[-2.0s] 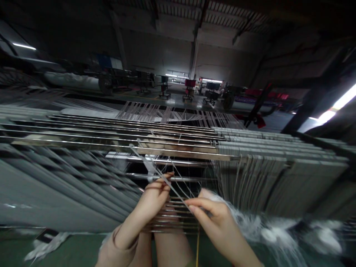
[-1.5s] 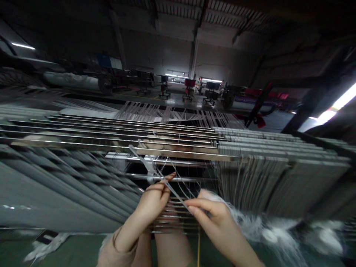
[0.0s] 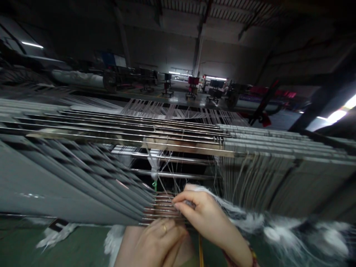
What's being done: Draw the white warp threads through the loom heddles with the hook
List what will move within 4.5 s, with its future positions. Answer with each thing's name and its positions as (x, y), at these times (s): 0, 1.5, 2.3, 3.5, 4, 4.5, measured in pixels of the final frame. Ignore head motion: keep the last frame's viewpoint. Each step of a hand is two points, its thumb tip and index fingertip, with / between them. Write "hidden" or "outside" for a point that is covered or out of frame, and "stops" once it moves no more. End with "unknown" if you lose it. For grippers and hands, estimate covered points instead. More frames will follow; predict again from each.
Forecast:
yellow threading hook: (201, 251) (201, 251) (201, 251) hidden (144, 208) (202, 216)
bundle of white warp threads: (214, 197) (216, 197) (217, 197) hidden (208, 211) (234, 207)
bunch of thin grey heddles: (175, 182) (154, 179) (155, 179) (220, 188) (180, 185) (137, 183)
left hand: (176, 237)/(188, 236) (164, 184)/(163, 178) (166, 195)/(173, 193) unknown
right hand: (178, 203)/(172, 206) (181, 189)/(173, 186) (179, 189)/(172, 187) unknown

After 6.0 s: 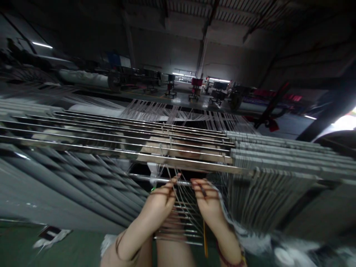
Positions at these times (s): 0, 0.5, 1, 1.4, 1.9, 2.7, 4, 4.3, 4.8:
bundle of white warp threads: (226, 211) (227, 212) (237, 223) (239, 224) (245, 229) (240, 224) (238, 222) (233, 218) (231, 215)
left hand: (171, 191)/(177, 180) (173, 189)/(179, 181) (169, 188)/(170, 183) (174, 197)/(179, 197) (169, 195)/(175, 193) (167, 195)/(170, 190) (166, 184)/(167, 178) (176, 199)/(179, 198) (174, 217)/(175, 222)
right hand: (198, 185)/(192, 183) (200, 186)/(195, 184) (195, 184)/(191, 184) (194, 183)/(193, 184) (206, 187)/(201, 185) (195, 185)/(192, 186) (194, 193)/(188, 191) (187, 192)/(183, 192) (185, 197)/(182, 196)

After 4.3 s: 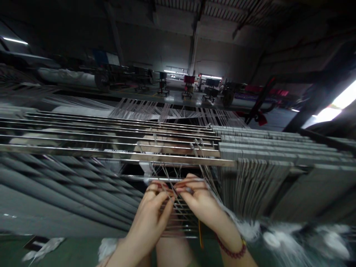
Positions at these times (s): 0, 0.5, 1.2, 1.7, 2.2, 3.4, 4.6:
bundle of white warp threads: (225, 209) (222, 207) (219, 208) (217, 204) (216, 205) (220, 207) (234, 222)
bunch of thin grey heddles: (170, 184) (168, 187) (164, 191) (164, 189) (165, 188) (171, 189) (170, 185)
left hand: (170, 196)/(173, 195) (168, 214)/(169, 219) (159, 214)/(160, 203) (154, 191)/(159, 181) (155, 190)/(159, 180) (171, 178)/(173, 176) (158, 195)/(164, 182)
right hand: (180, 189)/(176, 189) (178, 193)/(175, 193) (189, 187)/(182, 183) (184, 182)/(176, 178) (184, 181)/(177, 179) (188, 179)/(181, 173) (197, 187)/(192, 184)

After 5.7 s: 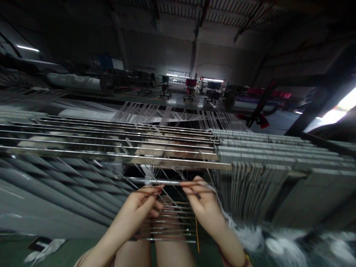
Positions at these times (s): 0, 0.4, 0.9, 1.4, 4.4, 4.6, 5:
bundle of white warp threads: (227, 217) (224, 214) (225, 211) (219, 210) hidden (233, 221) (232, 221)
left hand: (162, 194)/(164, 192) (163, 192)/(160, 181) (161, 197)/(158, 181) (153, 204)/(164, 200) (182, 241)/(185, 245) (155, 197)/(159, 185) (157, 197)/(162, 183)
right hand: (187, 188)/(181, 185) (183, 187)/(176, 184) (185, 187)/(180, 184) (178, 187)/(173, 183) unknown

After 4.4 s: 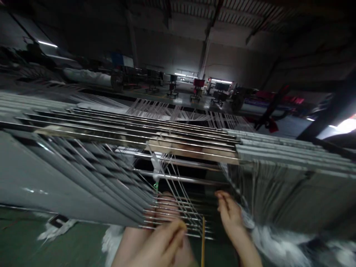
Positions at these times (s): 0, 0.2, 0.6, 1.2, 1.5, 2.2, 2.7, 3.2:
left hand: (186, 233)/(188, 237) (162, 190)/(166, 179) (163, 191)/(168, 177) (167, 189)/(172, 178) (169, 187)/(175, 177) (162, 186)/(166, 176) (172, 189)/(178, 178) (172, 186)/(163, 184)

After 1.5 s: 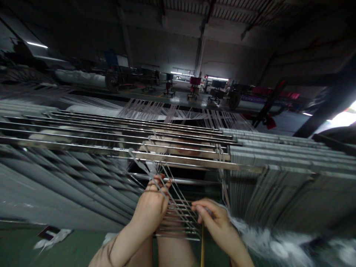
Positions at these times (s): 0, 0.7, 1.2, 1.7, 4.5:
bundle of white warp threads: (235, 222) (235, 222) (234, 222) (237, 222) (212, 209)
left hand: (165, 191)/(172, 180) (158, 190)/(163, 179) (169, 193)/(175, 180) (168, 191)/(159, 188) (163, 199)/(167, 192)
right hand: (198, 206)/(192, 207) (198, 206)/(192, 207) (199, 207)/(192, 207) (194, 201)/(188, 198) (179, 223)/(171, 229)

